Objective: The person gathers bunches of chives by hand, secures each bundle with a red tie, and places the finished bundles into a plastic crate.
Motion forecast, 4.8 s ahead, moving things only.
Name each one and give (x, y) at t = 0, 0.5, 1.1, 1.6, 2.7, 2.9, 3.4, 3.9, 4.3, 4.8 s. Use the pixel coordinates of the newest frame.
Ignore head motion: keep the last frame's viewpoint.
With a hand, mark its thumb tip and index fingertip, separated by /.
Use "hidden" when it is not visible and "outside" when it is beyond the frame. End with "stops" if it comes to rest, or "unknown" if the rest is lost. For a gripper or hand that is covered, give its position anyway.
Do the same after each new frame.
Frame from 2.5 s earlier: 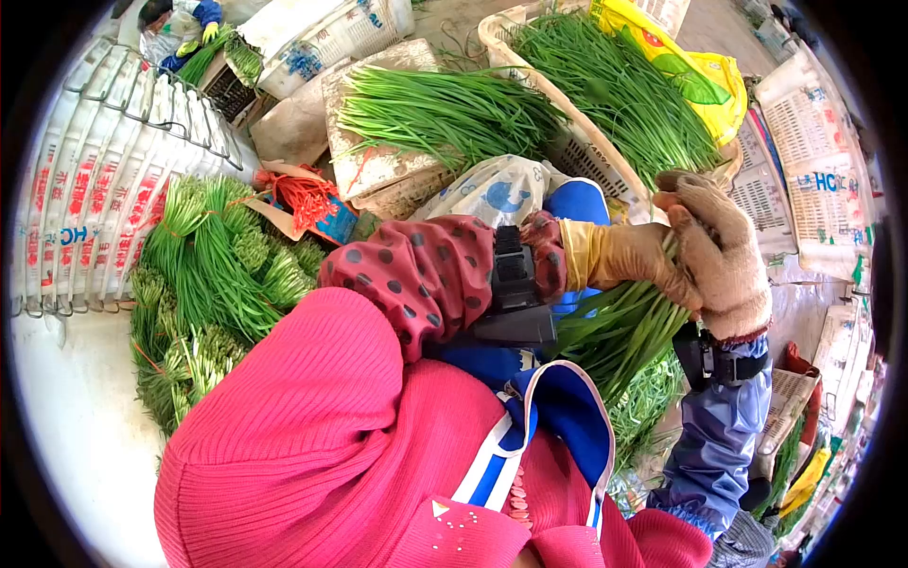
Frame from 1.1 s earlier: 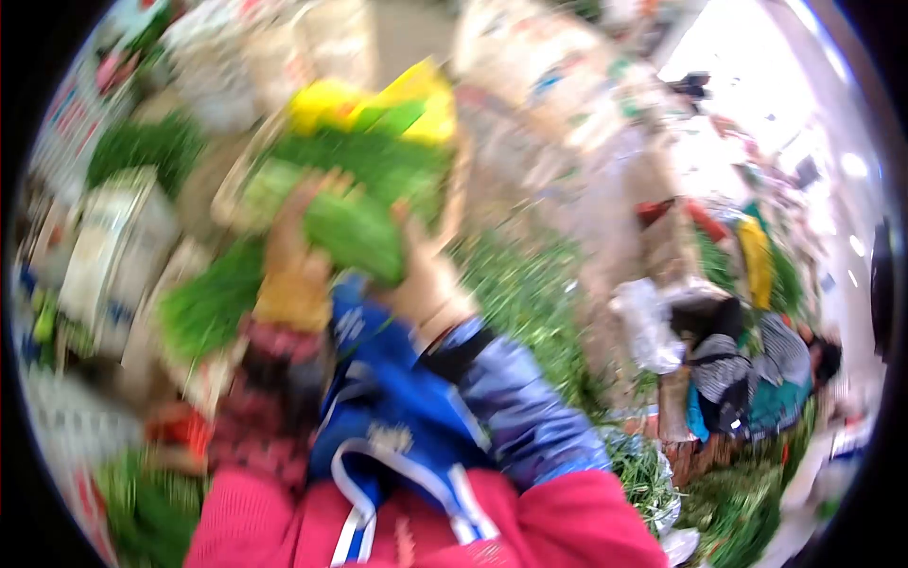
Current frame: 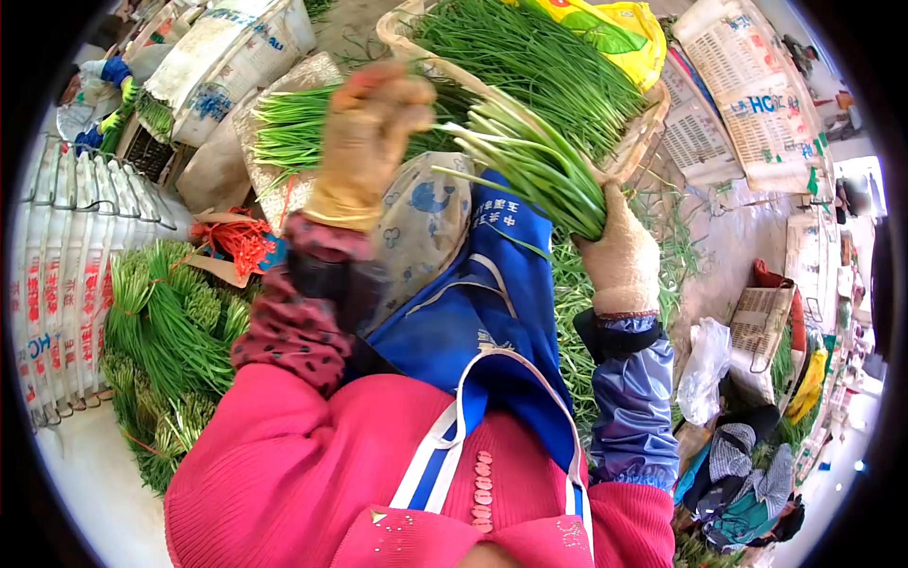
handful of green chives: (542, 168) (540, 138) (479, 160) (448, 159) hidden hidden hidden hidden hidden hidden
large bundle of green chives: (315, 128) (315, 128) (315, 128) (315, 128) (287, 115) (294, 117) (293, 99) (294, 120) (291, 120) (307, 131)
red plastic tie: (288, 195) (288, 195) (288, 195) (288, 195) (288, 195) (288, 195) (288, 195) (288, 195) (288, 195) (297, 92)
left hand: (402, 94)/(412, 75) (529, 147)/(546, 121) (462, 122)/(479, 89) (408, 88)/(436, 80) (284, 161)/(280, 154) (288, 172)/(265, 159) (309, 168)/(300, 114) (313, 165)/(294, 117) (292, 138)/(291, 109) (299, 134)/(298, 113)
right hand: (583, 230)/(607, 182) (559, 232)/(599, 180) (534, 265)/(553, 209) (554, 228)/(600, 145) (315, 131)/(299, 97) (319, 140)/(306, 103) (308, 113)/(308, 98) (288, 99)/(291, 99) (292, 119)/(290, 120) (315, 108)/(319, 104)

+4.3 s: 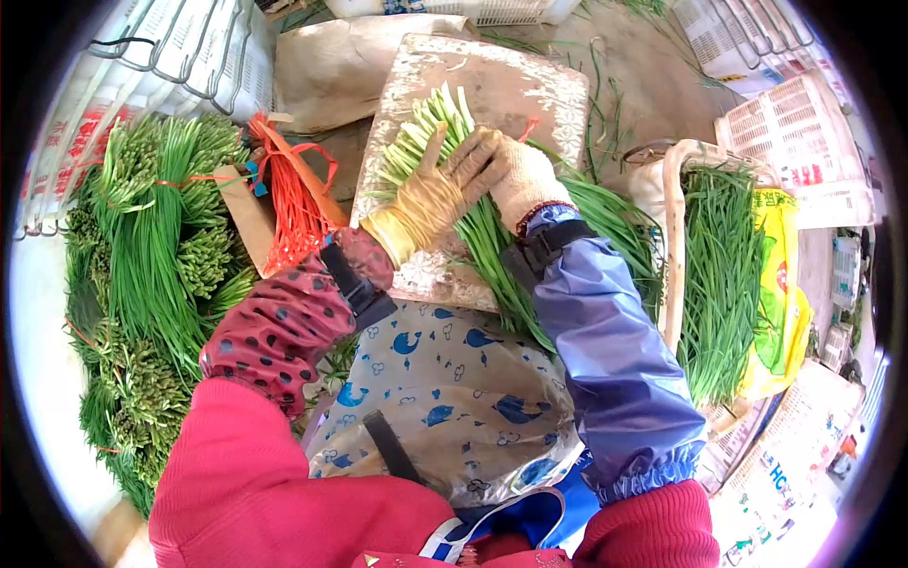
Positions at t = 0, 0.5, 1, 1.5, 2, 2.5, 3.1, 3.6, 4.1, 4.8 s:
large bundle of green chives: (497, 199) (497, 214) (493, 215) (530, 209) (524, 217) (550, 224) (553, 233) (542, 209) (550, 203) (548, 204)
red plastic tie: (528, 131) (532, 125) (502, 127) (404, 257) (425, 242) hidden hidden (467, 240) (513, 161) (501, 165)
left hand: (466, 189)/(505, 155) (477, 183)/(502, 152) (478, 175)/(489, 142) (436, 198)/(457, 156) (401, 261)/(396, 254) (405, 239)/(411, 221) (433, 246)/(437, 229) (460, 240)/(465, 241) (504, 188)/(502, 202) (503, 173)/(504, 182)
right hand: (490, 160)/(484, 149) (521, 151)/(527, 144) (508, 145)/(503, 136) (500, 141)/(510, 129) (510, 142)/(517, 137) (499, 156)/(495, 153) (497, 157)/(495, 158) (505, 139)/(511, 143) (509, 142)/(511, 139) (505, 165)/(502, 139)

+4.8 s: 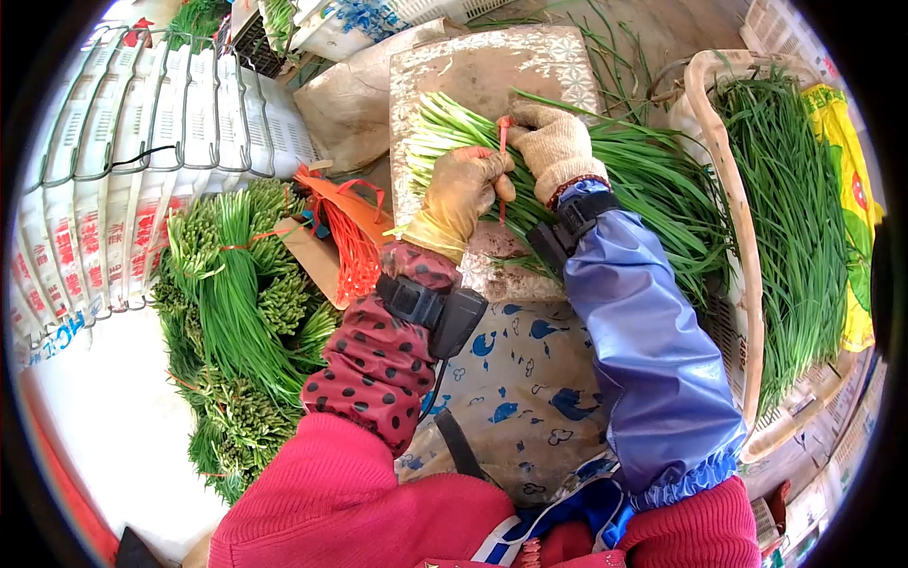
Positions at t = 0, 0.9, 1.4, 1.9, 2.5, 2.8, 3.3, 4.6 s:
large bundle of green chives: (567, 173) (568, 176) (598, 174) (575, 183) (537, 199) (509, 188) (537, 197) (633, 141)
red plastic tie: (502, 149) (502, 137) (503, 195) (509, 170) (515, 140) (505, 129) (489, 185) hidden
left hand: (505, 157)/(511, 165) (515, 156)/(509, 166) (506, 156)/(508, 122) (502, 180)/(496, 169) (503, 174)/(497, 177) (498, 151)/(492, 158) (487, 183)/(474, 170) (506, 178)/(495, 143)
right hand: (514, 147)/(503, 122) (507, 138)/(513, 128) (489, 122)/(499, 119) (499, 122)/(509, 117) (641, 121)/(649, 109) (546, 212)/(511, 114) (636, 229)/(612, 154) (527, 274)/(522, 205)

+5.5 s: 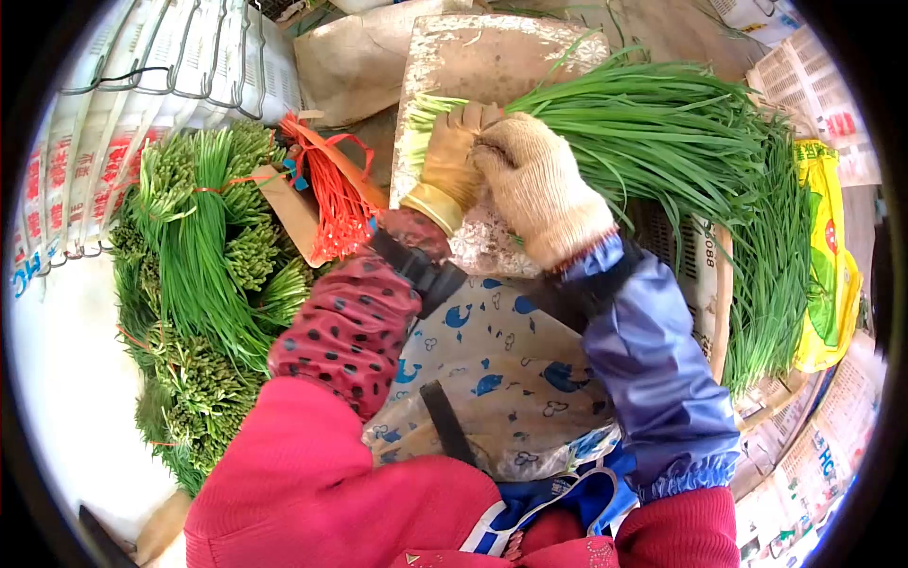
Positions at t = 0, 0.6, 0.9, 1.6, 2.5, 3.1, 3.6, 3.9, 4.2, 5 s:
large bundle of green chives: (589, 131) (576, 137) (609, 136) (581, 136) (593, 133) (142, 471) (100, 502) (86, 410) hidden hidden
red plastic tie: hidden hidden hidden (523, 166) (573, 169) (140, 459) (93, 435) (83, 428) hidden hidden
left hand: (504, 166)/(496, 117) (491, 168)/(492, 123) (495, 154)/(499, 118) (442, 185)/(441, 101) (531, 141)/(538, 98) (179, 509)/(183, 489) unknown
right hand: (488, 130)/(490, 121) (479, 161)/(486, 146) (497, 102)/(502, 98) (502, 302)/(512, 289) (443, 350)/(457, 337) (479, 299)/(481, 284) (491, 294)/(510, 273) (457, 335)/(482, 306) (449, 483)/(436, 467) (655, 487)/(670, 478)

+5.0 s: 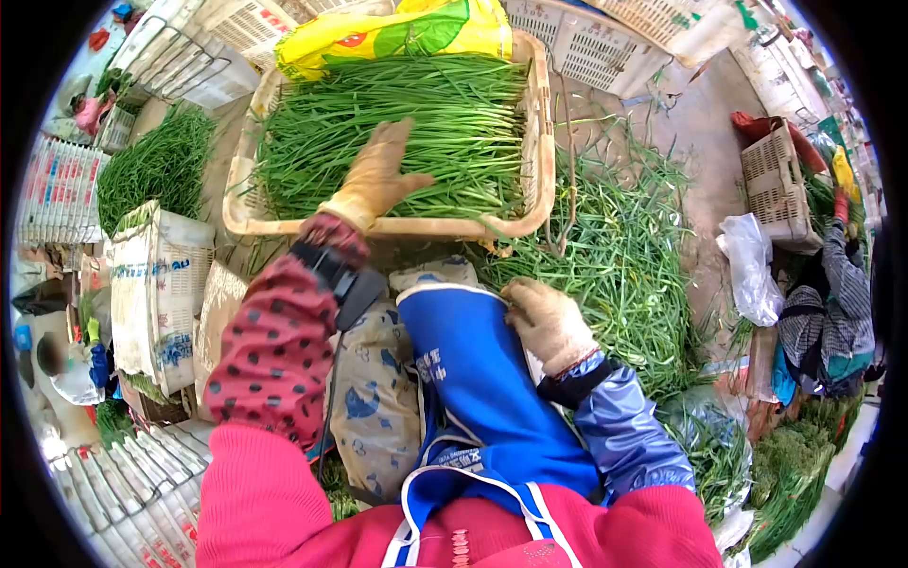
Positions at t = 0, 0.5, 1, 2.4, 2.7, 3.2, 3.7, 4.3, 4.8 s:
handful of green chives: (411, 153) (411, 153) (422, 149) (417, 101) (408, 95) (412, 148) (349, 8) (430, 241) (216, 221)
left hand: (428, 184)/(410, 121) (476, 165)/(486, 100) (486, 159)/(480, 117) (439, 95)/(430, 60) (422, 89)/(415, 56) (430, 196)/(431, 175) (460, 200)/(468, 177) (305, 307)/(342, 267) (176, 427)/(138, 379)
right hand: (513, 316)/(508, 293) (520, 286)/(517, 278) (522, 287)/(519, 282) (493, 161)/(491, 142) (414, 100)/(440, 64) (351, 103)/(355, 91) (270, 11)/outside (383, 469)/(364, 434) (142, 438)/(106, 380)

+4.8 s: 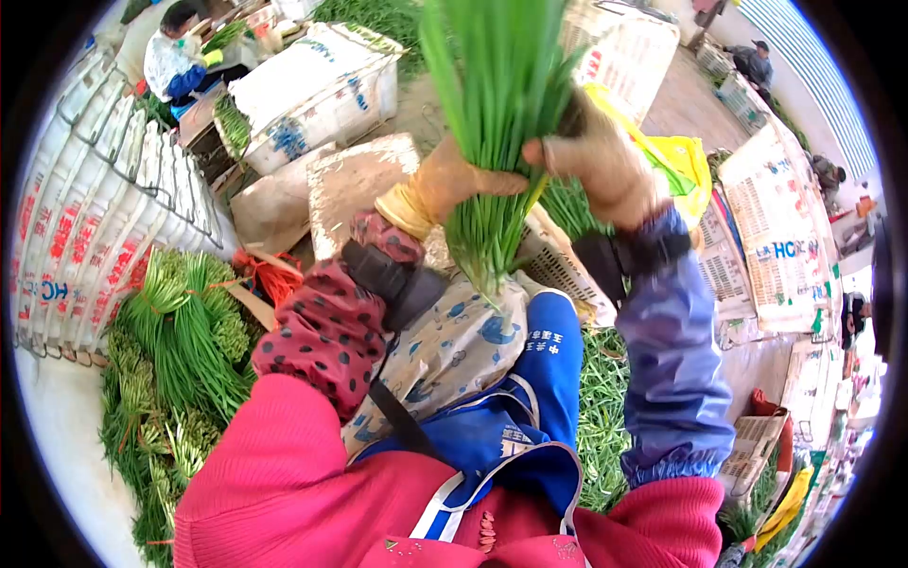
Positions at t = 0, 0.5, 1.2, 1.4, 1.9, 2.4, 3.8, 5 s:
handful of green chives: (499, 128) (361, 159) (349, 256) (376, 322) (499, 296) (596, 404) (552, 419) (559, 412)
left hand: (529, 188)/(528, 137) (363, 189)/(360, 172) (377, 287)/(387, 264) (405, 297)/(436, 292) (515, 325)/(524, 318) (532, 451)/(542, 431) (497, 458)/(505, 442) (481, 397)/(538, 392)
right hand: (537, 158)/(526, 102) (349, 188)/(354, 160) (346, 278)/(333, 242) (370, 335)/(352, 313) (518, 378)/(518, 342) (675, 399)/(663, 372) (627, 441)/(652, 426) (608, 434)/(625, 421)

